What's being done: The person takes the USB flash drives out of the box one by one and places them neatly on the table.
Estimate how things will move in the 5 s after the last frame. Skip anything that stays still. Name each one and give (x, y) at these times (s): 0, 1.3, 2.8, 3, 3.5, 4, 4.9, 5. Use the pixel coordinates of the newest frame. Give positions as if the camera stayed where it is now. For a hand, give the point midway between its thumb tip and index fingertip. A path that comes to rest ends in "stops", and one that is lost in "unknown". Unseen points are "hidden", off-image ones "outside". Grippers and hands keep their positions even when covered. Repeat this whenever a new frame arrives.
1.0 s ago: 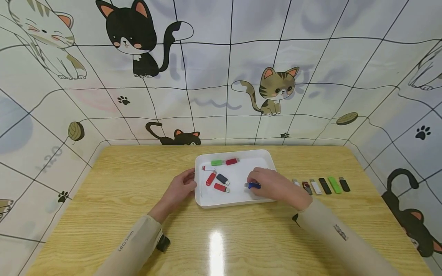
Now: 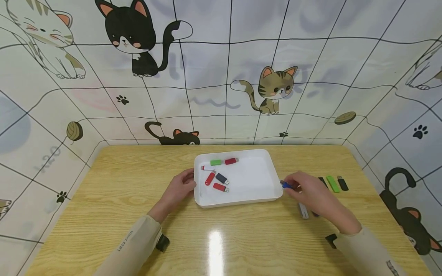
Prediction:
blue USB flash drive: (287, 185) (325, 196) (325, 204) stops
right hand: (288, 188) (326, 200) (326, 199) (324, 192) (291, 176) (253, 167) (233, 166) (234, 167)

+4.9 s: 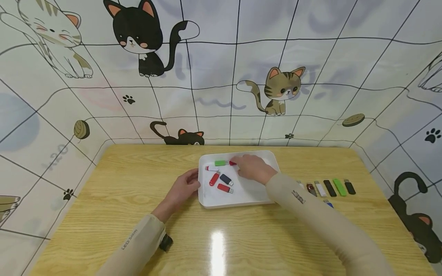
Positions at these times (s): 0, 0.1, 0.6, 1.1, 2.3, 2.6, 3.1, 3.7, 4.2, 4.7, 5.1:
dark red USB flash drive: (233, 163) (234, 165) (239, 165) (244, 165) (250, 163) (253, 162) (272, 166) (306, 175) (328, 185) (339, 194) (342, 201)
right hand: (237, 167) (238, 168) (249, 173) (248, 169) (250, 164) (253, 163) (270, 167) (304, 177) (326, 185) (339, 193) (342, 199)

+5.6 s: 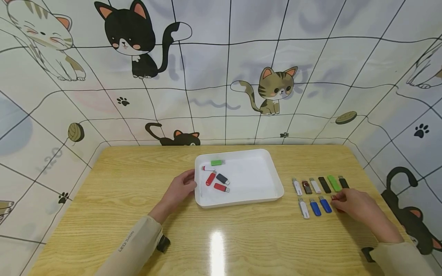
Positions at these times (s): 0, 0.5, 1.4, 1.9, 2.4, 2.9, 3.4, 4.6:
left hand: (199, 177) (199, 178) (199, 177) (200, 175) (198, 168) (227, 178) (228, 188) (228, 189)
right hand: (337, 202) (335, 192) (280, 173) (278, 170) stops

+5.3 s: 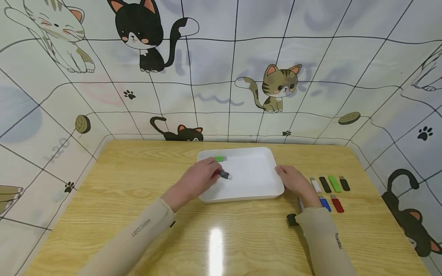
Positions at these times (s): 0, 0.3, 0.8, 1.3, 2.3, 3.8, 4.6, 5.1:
red rectangular USB flash drive: hidden (209, 172) (186, 170) (176, 180) (169, 186) stops
left hand: (223, 175) (216, 174) (194, 170) (182, 177) (172, 185) (220, 173) (218, 172) (219, 176)

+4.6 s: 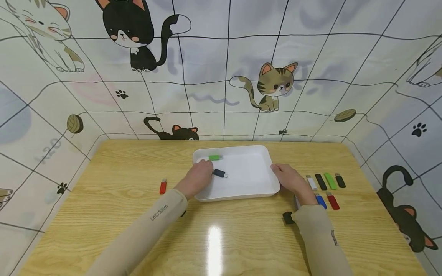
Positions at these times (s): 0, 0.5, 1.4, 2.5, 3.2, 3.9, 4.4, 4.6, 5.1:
red rounded USB flash drive: hidden hidden (213, 174) (194, 169) (176, 171) (154, 182) (151, 186) stops
left hand: (214, 172) (215, 176) (214, 176) (199, 173) (182, 173) (159, 179) (155, 183) (155, 185) (156, 188)

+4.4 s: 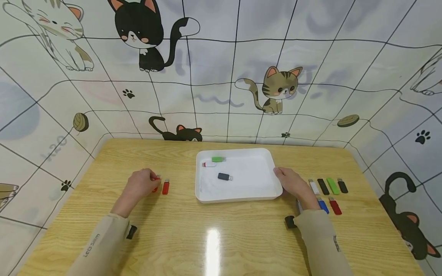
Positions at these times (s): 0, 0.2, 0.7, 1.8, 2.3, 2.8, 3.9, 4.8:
left hand: (159, 182) (159, 184) (159, 187) (212, 173) (228, 177) (234, 176) (230, 177) (226, 174)

